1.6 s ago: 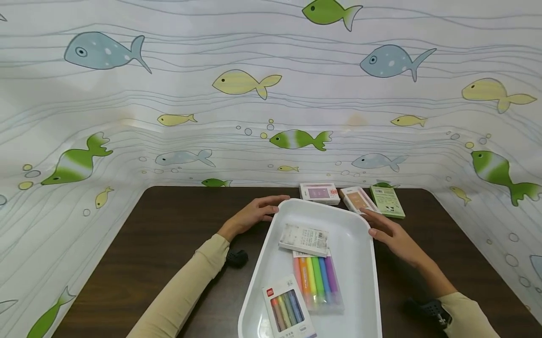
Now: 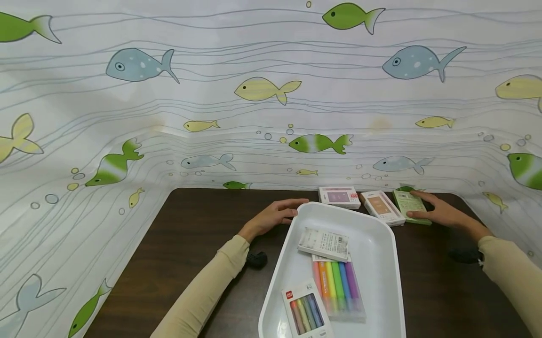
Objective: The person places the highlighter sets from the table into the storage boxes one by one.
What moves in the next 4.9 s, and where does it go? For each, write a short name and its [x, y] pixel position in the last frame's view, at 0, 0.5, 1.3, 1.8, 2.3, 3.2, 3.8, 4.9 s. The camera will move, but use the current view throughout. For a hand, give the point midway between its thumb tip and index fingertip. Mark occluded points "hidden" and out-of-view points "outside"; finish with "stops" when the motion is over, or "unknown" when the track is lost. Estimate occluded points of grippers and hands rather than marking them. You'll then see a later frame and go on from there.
green highlighter box with cow picture: [412, 207] [414, 205] [424, 208] [403, 205] [360, 240] [325, 291] [318, 306] [312, 310]
right hand: [410, 204] [412, 202] [431, 198] [411, 195] [363, 222] [320, 264] [312, 282] [338, 241]

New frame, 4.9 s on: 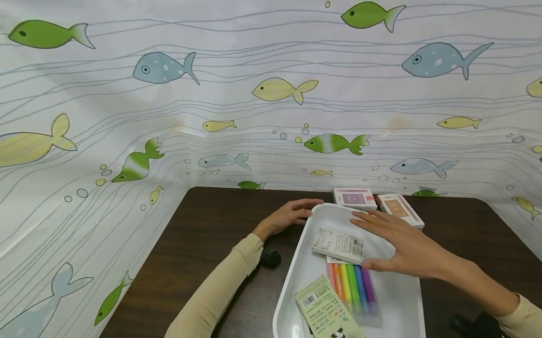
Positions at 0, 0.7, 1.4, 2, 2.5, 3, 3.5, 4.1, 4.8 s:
right hand: [354, 243] [377, 212] [390, 199] [392, 206] [392, 207] [392, 208] [400, 204] [400, 202] [388, 204]

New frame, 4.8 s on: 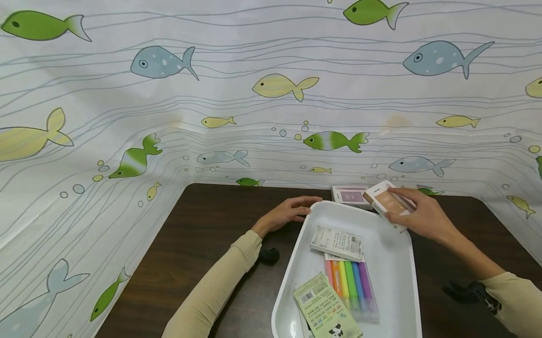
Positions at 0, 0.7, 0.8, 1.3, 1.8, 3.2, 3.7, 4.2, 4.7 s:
white highlighter box with orange label: [390, 206] [363, 222] [359, 224] [348, 235] [334, 262] stops
right hand: [387, 203] [360, 222] [356, 224] [343, 237] [346, 231] [373, 199] [375, 192] [372, 190] [366, 193]

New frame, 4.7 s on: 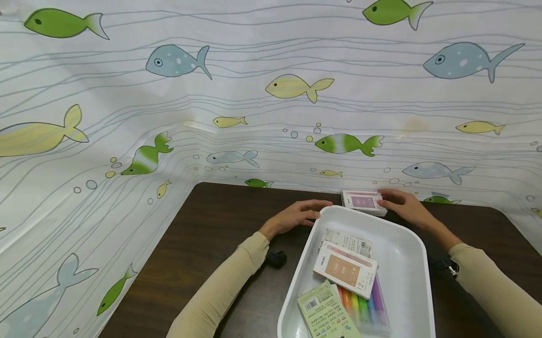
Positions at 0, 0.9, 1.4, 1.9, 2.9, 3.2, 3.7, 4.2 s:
white highlighter box with purple label: [364, 202] [365, 202] [368, 203] [374, 195] [369, 218] [367, 236] [382, 284] [387, 316]
right hand: [379, 198] [378, 203] [385, 201] [392, 193] [389, 212] [388, 226] [394, 256] [395, 281]

